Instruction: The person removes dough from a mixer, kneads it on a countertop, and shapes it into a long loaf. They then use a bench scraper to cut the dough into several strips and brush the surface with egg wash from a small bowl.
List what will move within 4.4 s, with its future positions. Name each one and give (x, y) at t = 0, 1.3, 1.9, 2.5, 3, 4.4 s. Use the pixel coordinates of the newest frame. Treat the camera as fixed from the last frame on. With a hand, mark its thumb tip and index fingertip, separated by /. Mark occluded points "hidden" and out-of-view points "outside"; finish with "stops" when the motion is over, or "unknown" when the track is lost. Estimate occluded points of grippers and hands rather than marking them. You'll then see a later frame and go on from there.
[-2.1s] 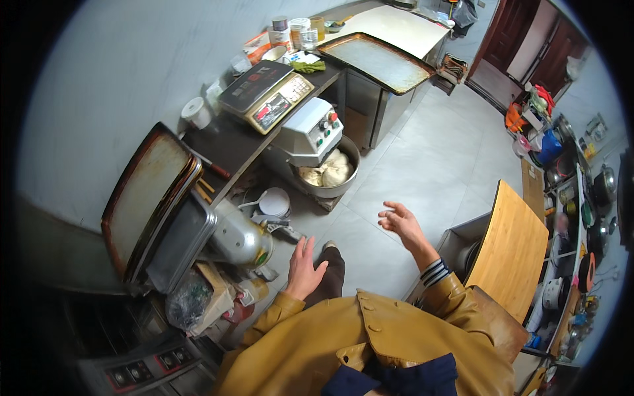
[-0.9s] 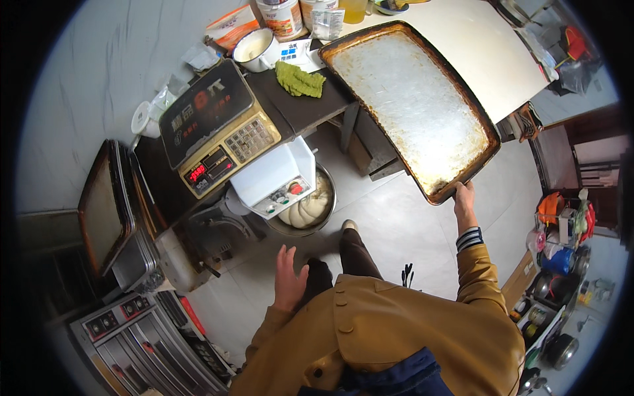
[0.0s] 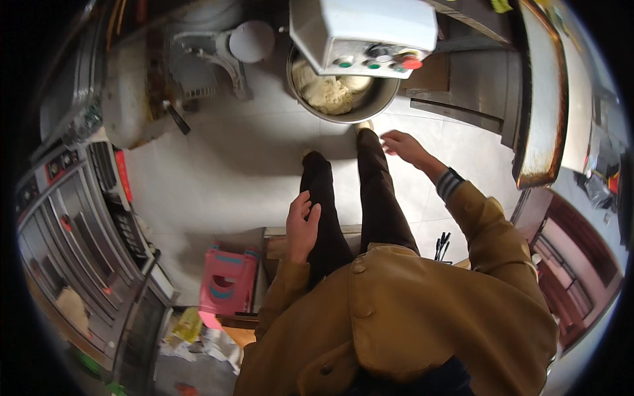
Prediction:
large mass of dough: (330, 90) (339, 76) (348, 91) (328, 76) (320, 87) (335, 84)
left hand: (317, 205)/(307, 193) (363, 182)/(359, 177) (371, 171)/(368, 166) (362, 165)/(360, 161) (359, 123)/(359, 118) (339, 92)/(327, 99)
right hand: (383, 139)/(380, 140) (317, 83)/(310, 74) (375, 100)/(376, 96) (330, 93)/(334, 81) (437, 69)/(426, 63) (438, 64)/(425, 62)

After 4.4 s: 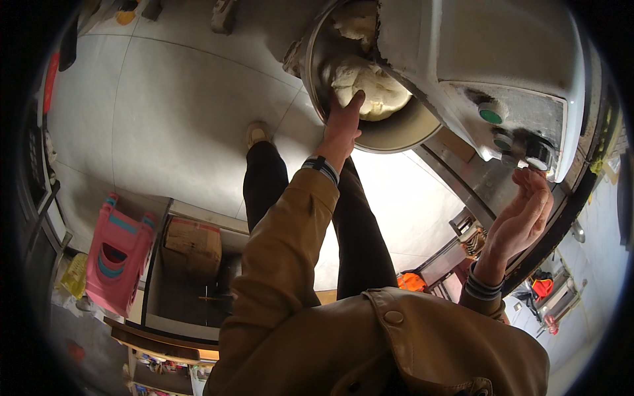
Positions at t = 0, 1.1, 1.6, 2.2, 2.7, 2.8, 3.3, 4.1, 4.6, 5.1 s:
large mass of dough: (369, 81) (362, 82) (361, 183) (319, 175) (296, 183) (300, 182) (317, 177) (309, 185) (258, 222) (594, 275)
left hand: (365, 94)/(334, 89) (359, 81)/(340, 62) (297, 307)/(299, 226) (260, 162)/(265, 154) (268, 158)/(276, 153) (270, 163)/(278, 156) (268, 179)/(276, 171) (255, 176)/(263, 167) (204, 252)/(220, 204) unknown
right hand: (543, 194)/(530, 174) (356, 119)/(365, 103) (439, 214)/(424, 192) (373, 242)/(373, 215) (279, 173)/(281, 152) (280, 163)/(287, 147) (400, 116)/(397, 120) (384, 211)/(369, 173) outside/(376, 370) (539, 376)/(547, 376)

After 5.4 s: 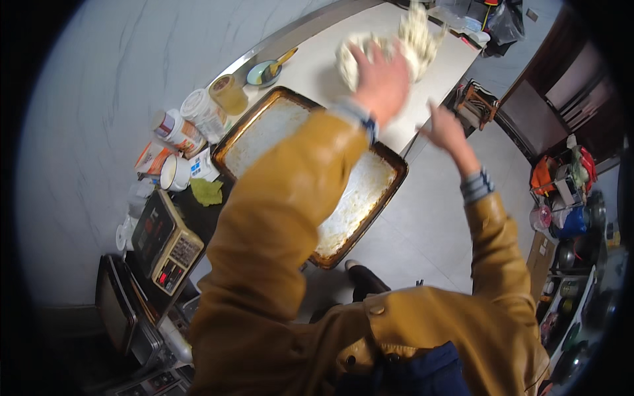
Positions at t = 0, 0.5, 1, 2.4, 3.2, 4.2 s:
large mass of dough: (388, 51) (381, 79) (381, 79) hidden hidden hidden
left hand: (398, 85)/(396, 53) (279, 272)/(276, 256) (266, 350)/(270, 344) (296, 320)/(297, 314) (291, 315)/(292, 310) (294, 313)/(294, 309)
right hand: (420, 126)/(429, 105) (303, 252)/(306, 254) (278, 321)/(278, 318) (259, 248)/(256, 243) (273, 237)/(275, 234) (281, 257)/(282, 253)

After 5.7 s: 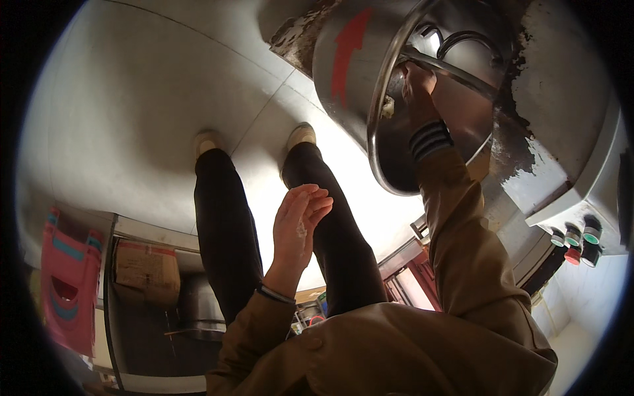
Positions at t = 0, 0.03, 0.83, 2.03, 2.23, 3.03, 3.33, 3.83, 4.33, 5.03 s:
small scrap of dough: (387, 106) (387, 106) hidden (397, 96) (395, 100) (383, 121) (377, 132) (480, 340) (480, 342) (479, 306)
right hand: (406, 61)/(406, 56) (406, 62)/(406, 57) (365, 90)/(370, 83) (392, 59)/(395, 67) (397, 48)/(403, 54) (356, 116)/(353, 115) (380, 109)/(371, 123) (494, 370)/(500, 355) (479, 361)/(482, 356) (483, 332)/(484, 324)

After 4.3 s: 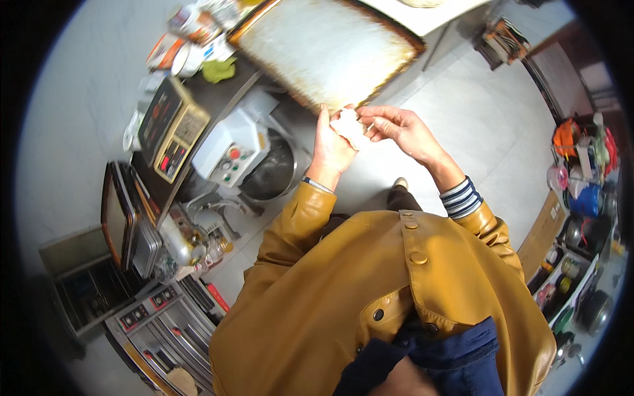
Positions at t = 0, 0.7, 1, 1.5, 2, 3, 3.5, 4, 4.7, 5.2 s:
large mass of dough: (421, 3) (421, 3) (421, 3) outside (405, 1) outside outside outside stops
small scrap of dough: (349, 128) (458, 34) (482, 16) hidden hidden hidden hidden hidden hidden hidden
left hand: (321, 106)/(352, 106) (466, 38)/(478, 44) outside/(477, 4) (440, 10)/outside (425, 10)/outside outside outside outside outside outside
right hand: (373, 119)/(363, 118) (481, 28)/(472, 28) (490, 2)/(477, 3) outside outside outside outside outside outside outside

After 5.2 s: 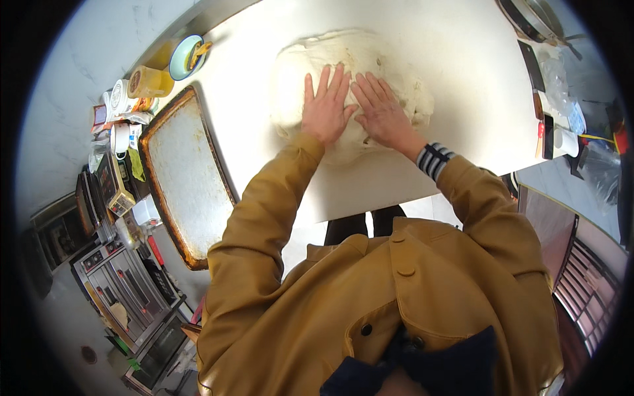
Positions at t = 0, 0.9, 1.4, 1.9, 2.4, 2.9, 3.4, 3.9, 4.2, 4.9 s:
large mass of dough: (351, 89) (391, 90) (391, 90) (391, 90) (356, 99) (349, 90) (344, 100) (351, 120) (354, 129) (356, 101)
left hand: (356, 104)/(348, 74) (391, 142)/(402, 83) (348, 86)/(363, 49) (358, 72)/(379, 50) (338, 71)/(323, 50) (343, 98)/(333, 70) (319, 66)/(306, 31) (325, 156)/(330, 129) (356, 192)/(362, 183) (343, 159)/(349, 142)
right hand: (359, 116)/(354, 86) (355, 93)/(327, 99) (360, 78)/(338, 77) (359, 63)/(333, 71) (358, 75)/(355, 63) (359, 95)/(350, 72) (345, 60)/(324, 32) (392, 118)/(384, 116) (396, 170)/(396, 170) (375, 137)/(366, 126)

